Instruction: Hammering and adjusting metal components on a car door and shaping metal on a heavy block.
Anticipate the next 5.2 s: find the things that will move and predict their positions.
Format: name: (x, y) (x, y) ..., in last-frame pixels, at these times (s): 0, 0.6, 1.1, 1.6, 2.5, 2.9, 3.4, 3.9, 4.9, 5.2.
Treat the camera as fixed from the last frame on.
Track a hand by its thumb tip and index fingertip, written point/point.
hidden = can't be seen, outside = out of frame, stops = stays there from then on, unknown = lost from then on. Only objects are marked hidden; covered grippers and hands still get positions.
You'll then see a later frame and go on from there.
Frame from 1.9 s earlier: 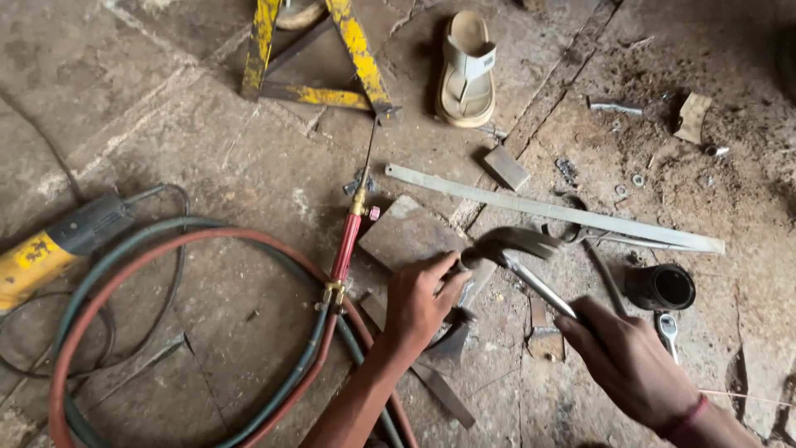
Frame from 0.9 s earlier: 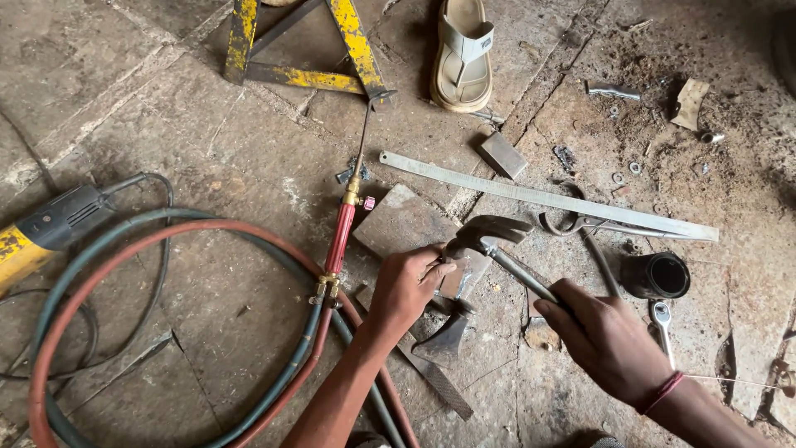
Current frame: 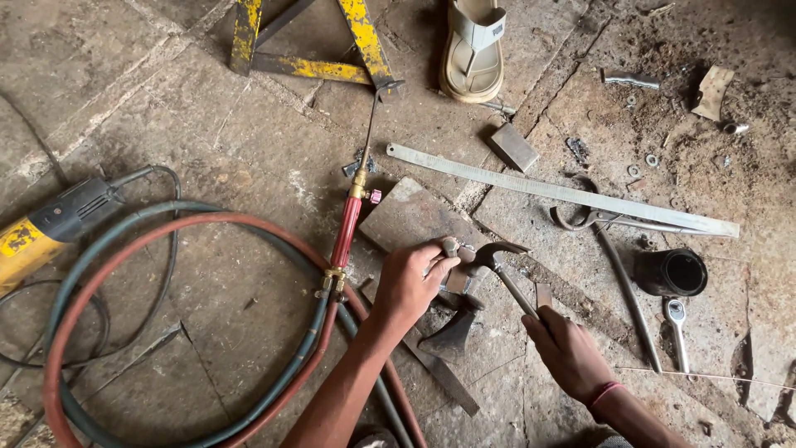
claw hammer: (515, 292) (533, 278) (527, 260) (542, 255) (514, 258) (495, 243) (471, 237) (484, 233) (489, 231) (491, 233)
right hand: (530, 322)/(536, 344) (557, 320)/(556, 336) (554, 302)/(560, 303) (571, 302)/(575, 300) (486, 283)/(499, 293) (463, 270)/(480, 270) (458, 263)/(471, 260) (463, 263)/(479, 260) (472, 259)/(476, 254) (470, 265)/(474, 256)

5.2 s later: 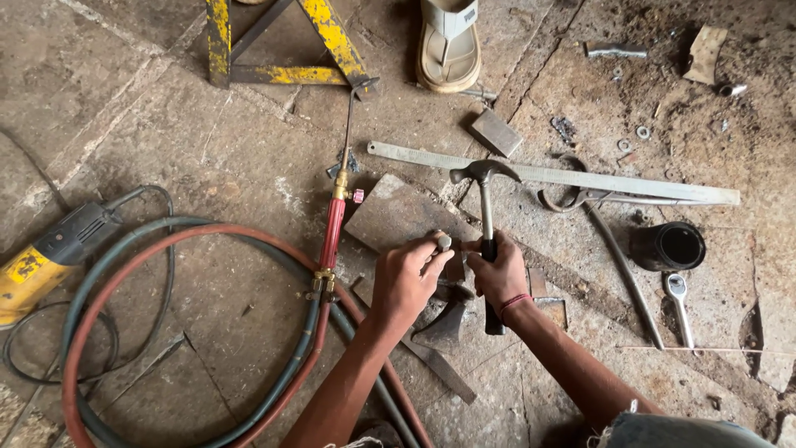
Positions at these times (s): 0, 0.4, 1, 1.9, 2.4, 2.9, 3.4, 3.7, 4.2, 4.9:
claw hammer: (488, 224) (492, 237) (493, 256) (504, 262) (494, 264) (498, 245) (501, 230) (491, 246) (483, 252) (488, 262)
short steel chisel: (442, 245) (440, 244) (444, 241) (443, 231) (443, 232) (443, 228) (453, 216) (450, 234) (441, 242) (447, 250)
small rusty metal strip: (455, 265) (452, 267) (452, 263) (452, 263) (452, 263) (452, 263) (455, 261) (448, 277) (448, 281) (450, 293)
small rounded metal plate: hidden hidden hidden (438, 284) (438, 284) (438, 284) (444, 282) (440, 296) (441, 294) (445, 306)
left hand: (445, 251)/(443, 242) (446, 250)/(443, 242) (447, 251)/(445, 249) (446, 242)/(443, 242) (448, 243)/(443, 246) (449, 234)/(437, 240) (461, 227)/(447, 231) (456, 246)/(446, 245) (449, 248)/(437, 251) (452, 262)/(447, 262)
right hand: (469, 258)/(473, 248) (471, 260)/(474, 253) (462, 279)/(472, 279) (487, 293)/(483, 284) (478, 295)/(476, 288) (482, 273)/(482, 262) (489, 260)/(486, 248) (482, 280)/(484, 269) (473, 285)/(474, 273) (477, 295)/(477, 289)

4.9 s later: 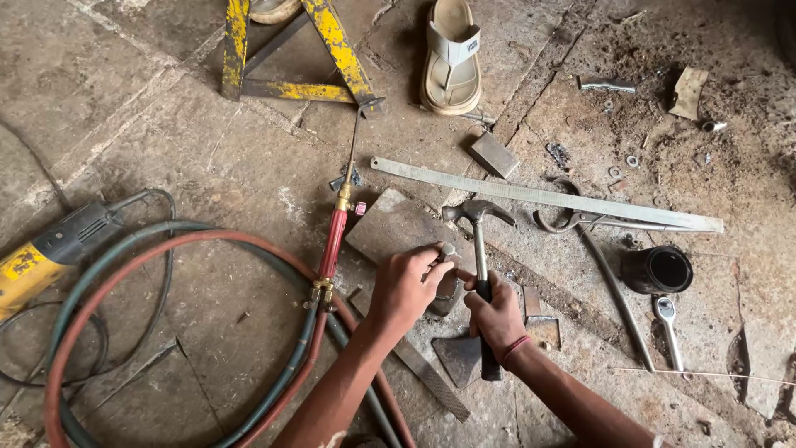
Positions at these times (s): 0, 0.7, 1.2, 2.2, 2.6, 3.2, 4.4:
claw hammer: (481, 266) (499, 273) (557, 290) (533, 284) (624, 287) (579, 297) (577, 299)
short steel chisel: (444, 251) (448, 255) (459, 257) (464, 258) (474, 254) (476, 259) (438, 239)
small rusty metal strip: (448, 284) (464, 292) stops
left hand: (448, 262)/(443, 263) (450, 265)/(443, 268) (455, 264)/(453, 254) (463, 266)/(463, 258) (466, 264)/(466, 252) (465, 269)/(468, 260) (443, 251)/(440, 251)
right hand: (470, 298)/(470, 292) (486, 305)/(487, 298) (541, 323)/(540, 317) (553, 323)/(571, 325) (618, 329)/(626, 331) (591, 334)/(607, 339) (580, 327)/(588, 350)

